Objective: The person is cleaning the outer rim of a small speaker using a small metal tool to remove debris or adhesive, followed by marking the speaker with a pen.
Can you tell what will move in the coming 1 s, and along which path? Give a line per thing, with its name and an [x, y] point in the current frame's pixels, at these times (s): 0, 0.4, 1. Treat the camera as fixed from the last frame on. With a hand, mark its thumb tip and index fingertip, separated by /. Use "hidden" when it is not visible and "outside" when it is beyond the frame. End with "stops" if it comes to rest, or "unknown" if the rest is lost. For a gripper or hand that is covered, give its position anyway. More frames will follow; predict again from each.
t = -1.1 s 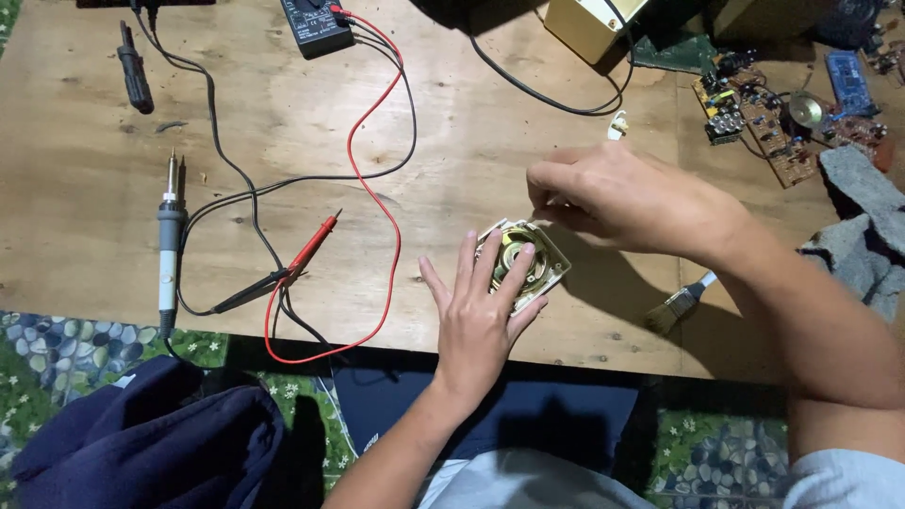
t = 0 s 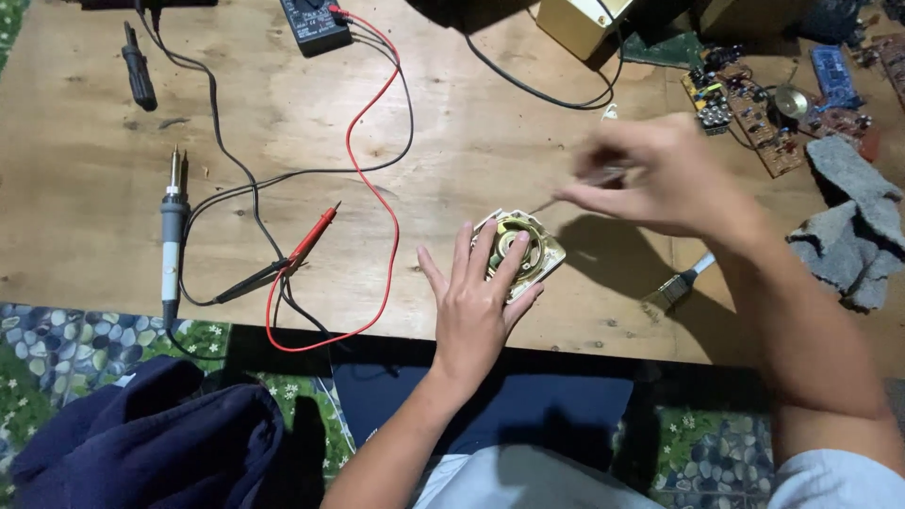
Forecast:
small speaker in cream plastic frame: [516, 250] [518, 265] [528, 273]
thin metal screwdriver tool: [583, 187] [661, 226] [611, 261]
left hand: [540, 287]/[525, 238] [570, 318]/[483, 218] [565, 338]/[481, 232]
right hand: [563, 192]/[574, 176] [670, 142]/[649, 195] [550, 242]/[544, 232]

